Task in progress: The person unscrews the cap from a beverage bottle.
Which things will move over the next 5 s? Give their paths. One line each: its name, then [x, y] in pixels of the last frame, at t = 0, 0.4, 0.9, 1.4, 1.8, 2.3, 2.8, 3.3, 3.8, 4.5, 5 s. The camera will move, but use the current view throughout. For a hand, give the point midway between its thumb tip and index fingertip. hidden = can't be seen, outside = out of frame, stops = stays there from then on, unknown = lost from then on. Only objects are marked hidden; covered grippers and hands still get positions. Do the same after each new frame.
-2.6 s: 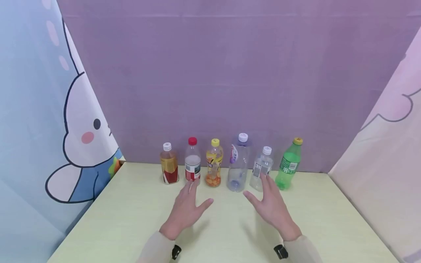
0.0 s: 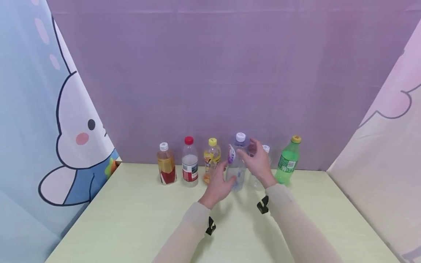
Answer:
tall clear Ganten bottle: [237, 164] [239, 170] [236, 177] [232, 179] [225, 183] [219, 185] [215, 186] stops
white Ganten bottle cap: [241, 137] [244, 139] [243, 143] [243, 147] [243, 153] [241, 160] [242, 166] [244, 173] [246, 177] stops
left hand: [230, 168] [232, 169] [234, 175] [231, 178] [225, 181] [218, 183] [214, 184] [213, 188] stops
right hand: [244, 144] [247, 147] [247, 153] [248, 158] [245, 164] [241, 171] [244, 171] [247, 172] [243, 179] stops

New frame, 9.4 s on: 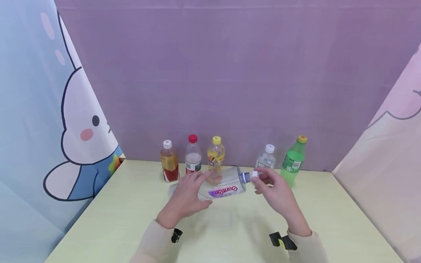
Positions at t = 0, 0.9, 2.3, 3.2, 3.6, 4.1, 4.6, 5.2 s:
tall clear Ganten bottle: [210, 186] [206, 182] [206, 182] [218, 184] [224, 185] [233, 181] [238, 175] [243, 170]
white Ganten bottle cap: [255, 175] [250, 186] [246, 209] stops
left hand: [211, 187] [207, 183] [207, 183] [219, 185] [223, 185] [206, 170] [190, 150] [190, 150]
right hand: [252, 175] [247, 187] [243, 213] [233, 176] [235, 173] [246, 165] [249, 161] [253, 155]

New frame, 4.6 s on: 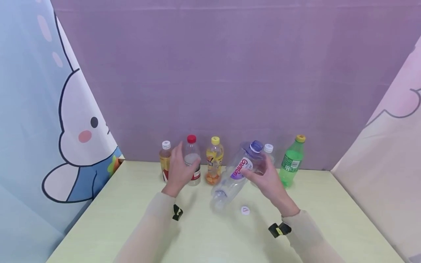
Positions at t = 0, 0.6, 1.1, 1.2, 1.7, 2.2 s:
tall clear Ganten bottle: [237, 175] [242, 169] [241, 167] [241, 165] stops
clear bottle with red and white label: [192, 161] [193, 162] [192, 165] [193, 166] [196, 170] [197, 176]
red bottle cap: [191, 139] [191, 139] [191, 145] [192, 146] [197, 149] [200, 152]
left hand: [189, 150] [189, 151] [190, 156] [191, 157] [195, 161] [197, 165]
right hand: [248, 161] [252, 155] [248, 149] [248, 149] [244, 148] [243, 149]

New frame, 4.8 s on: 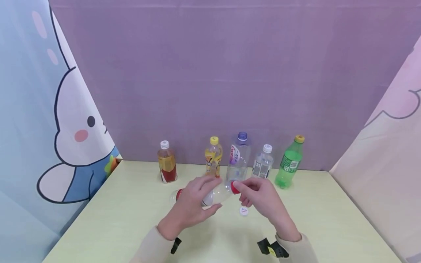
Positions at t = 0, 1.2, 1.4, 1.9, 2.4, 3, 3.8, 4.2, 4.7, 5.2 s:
left hand: [221, 194] [214, 195] [214, 196] [214, 195] [214, 196] [212, 194] stops

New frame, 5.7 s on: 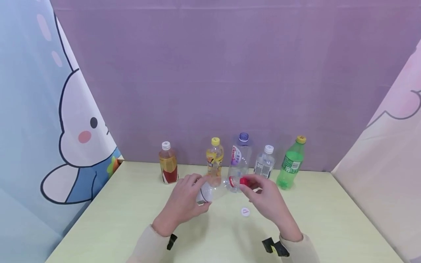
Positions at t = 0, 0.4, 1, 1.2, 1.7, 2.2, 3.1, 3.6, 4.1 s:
clear bottle with red and white label: [203, 192] [201, 189] [198, 185] [197, 183] [192, 175] [191, 168] [191, 166] stops
red bottle cap: [244, 182] [248, 194] [247, 222] [248, 225] [246, 231] stops
left hand: [209, 192] [206, 187] [201, 182] [200, 181] [193, 172] [190, 165] stops
right hand: [240, 183] [243, 196] [244, 224] [244, 228] [243, 236] [246, 224] [263, 169] [270, 156] [269, 155]

